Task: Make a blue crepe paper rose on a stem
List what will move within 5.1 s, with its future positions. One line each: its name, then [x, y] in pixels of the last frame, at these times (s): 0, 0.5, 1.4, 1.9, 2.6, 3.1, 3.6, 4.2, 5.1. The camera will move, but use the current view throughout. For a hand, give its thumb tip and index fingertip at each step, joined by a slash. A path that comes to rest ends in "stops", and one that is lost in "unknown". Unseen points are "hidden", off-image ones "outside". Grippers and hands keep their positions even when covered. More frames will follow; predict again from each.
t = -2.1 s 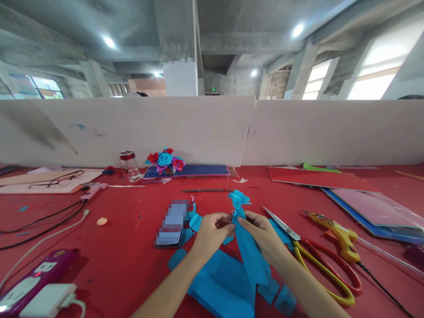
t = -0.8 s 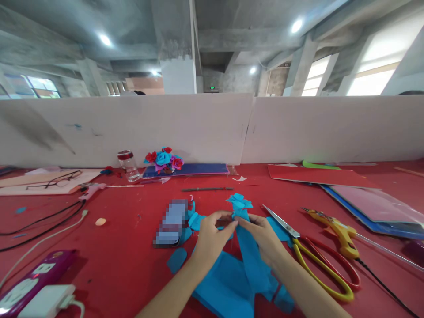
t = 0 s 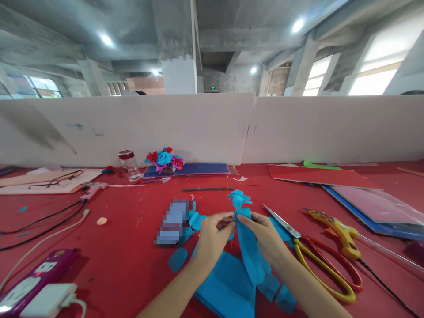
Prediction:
blue crepe paper rose on a wire stem: [238, 201] [242, 204] [238, 205] [238, 203] [242, 206] [241, 206] [240, 206] [231, 198] [228, 197]
long blue crepe paper strip: [250, 249] [249, 250] [248, 252] [247, 250] [231, 260] [220, 251] stops
left hand: [236, 223]/[237, 213] [234, 222]/[242, 216] [235, 218]/[238, 224] [237, 216]/[242, 222] [241, 221]/[234, 235] [237, 216]/[239, 227] [242, 226]/[242, 225] [234, 212]/[231, 227] [234, 212]/[238, 216]
right hand: [239, 214]/[235, 215] [240, 212]/[237, 216] [238, 215]/[237, 219] [239, 217]/[239, 220] [240, 216]/[241, 220] [239, 216]/[246, 228] [239, 217]/[245, 228] [229, 226]/[231, 232] [236, 218]/[235, 225]

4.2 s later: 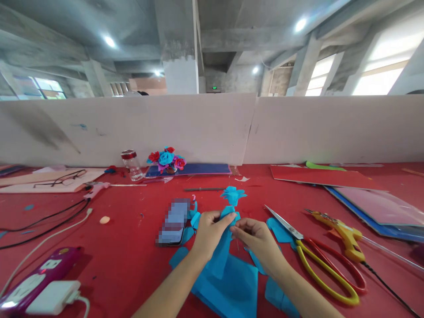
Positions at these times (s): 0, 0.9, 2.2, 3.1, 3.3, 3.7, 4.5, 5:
long blue crepe paper strip: [221, 248] [220, 251] [218, 248] [223, 252] [223, 251] [222, 250] [209, 253] [222, 249]
left hand: [235, 213]/[233, 228] [236, 212]/[240, 216] [235, 212]/[234, 217] [240, 216]/[241, 226] [240, 216]/[240, 227] [236, 213]/[237, 225] [236, 212]/[240, 215] [235, 211]/[232, 221]
right hand: [230, 227]/[232, 232] [238, 218]/[237, 226] [238, 219]/[236, 226] [242, 215]/[240, 221] [242, 214]/[241, 219] [236, 218]/[235, 232] [235, 222]/[237, 240] [234, 222]/[236, 237]

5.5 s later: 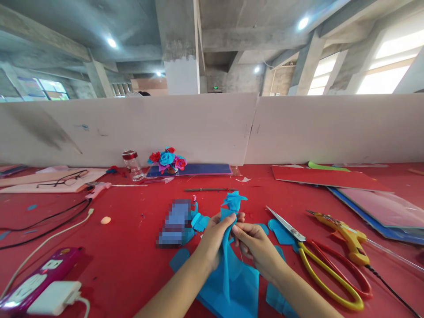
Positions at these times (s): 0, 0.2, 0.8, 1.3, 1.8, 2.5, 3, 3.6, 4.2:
blue crepe paper rose on a wire stem: [234, 202] [233, 204] [231, 202] [230, 201] [235, 205] [237, 211] stops
long blue crepe paper strip: [225, 254] [224, 253] [216, 251] [215, 249] [220, 250] [214, 258] stops
left hand: [236, 214]/[240, 217] [235, 216]/[241, 218] [235, 216]/[233, 214] [234, 213]/[230, 210] [237, 217]/[235, 210] [237, 221]/[231, 210] [236, 221]/[224, 214] stops
right hand: [232, 225]/[236, 245] [232, 226]/[237, 247] [231, 225]/[233, 240] [234, 221]/[231, 227] [238, 222]/[239, 231] [236, 225]/[237, 231] [235, 224]/[234, 234] stops

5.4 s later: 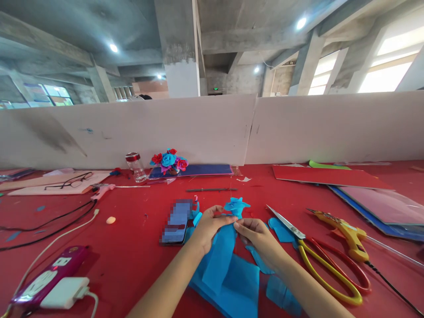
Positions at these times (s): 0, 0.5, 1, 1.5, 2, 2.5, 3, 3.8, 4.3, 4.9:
blue crepe paper rose on a wire stem: [237, 208] [236, 209] [233, 209] [235, 211] [235, 210] [238, 209] [236, 209] [236, 208] [249, 201] [254, 202]
long blue crepe paper strip: [219, 255] [220, 256] [222, 255] [220, 255] [219, 253] [221, 253] [219, 253] [222, 254] [231, 228] [229, 225]
left hand: [237, 218]/[227, 212] [236, 219]/[224, 213] [235, 218]/[226, 212] [236, 222]/[227, 214] [234, 220]/[223, 211] [237, 220]/[227, 212] [236, 219]/[225, 212] [237, 218]/[229, 212] [239, 221]/[236, 228] [239, 220]/[241, 228]
right hand: [234, 222]/[236, 234] [233, 223]/[235, 235] [233, 221]/[234, 234] [234, 226]/[236, 237] [232, 225]/[233, 233] [234, 229]/[237, 234] [231, 228]/[235, 232] [234, 223]/[236, 231] [243, 215]/[244, 221] [245, 214]/[245, 219]

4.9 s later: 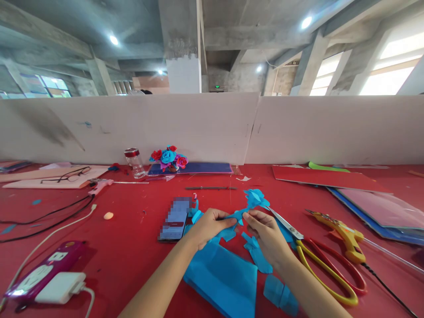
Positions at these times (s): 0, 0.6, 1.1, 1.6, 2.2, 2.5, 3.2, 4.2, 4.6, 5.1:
long blue crepe paper strip: [229, 223] [227, 225] [227, 219] [226, 224] [227, 223] [226, 223] [228, 231] [227, 227] [229, 224] [228, 232]
left hand: [239, 219]/[241, 227] [238, 216]/[241, 228] [239, 216]/[240, 225] [240, 215]/[244, 224] [240, 218]/[239, 230] [239, 219]/[238, 230] [239, 240]/[236, 242] [240, 221]/[242, 228] stops
right hand: [245, 213]/[244, 218] [243, 214]/[244, 218] [242, 212]/[242, 218] [243, 213]/[241, 219] [243, 213]/[241, 220] [241, 214]/[241, 223] [242, 220]/[246, 228] [243, 215]/[244, 216] [241, 215]/[241, 218] [242, 217]/[242, 224]

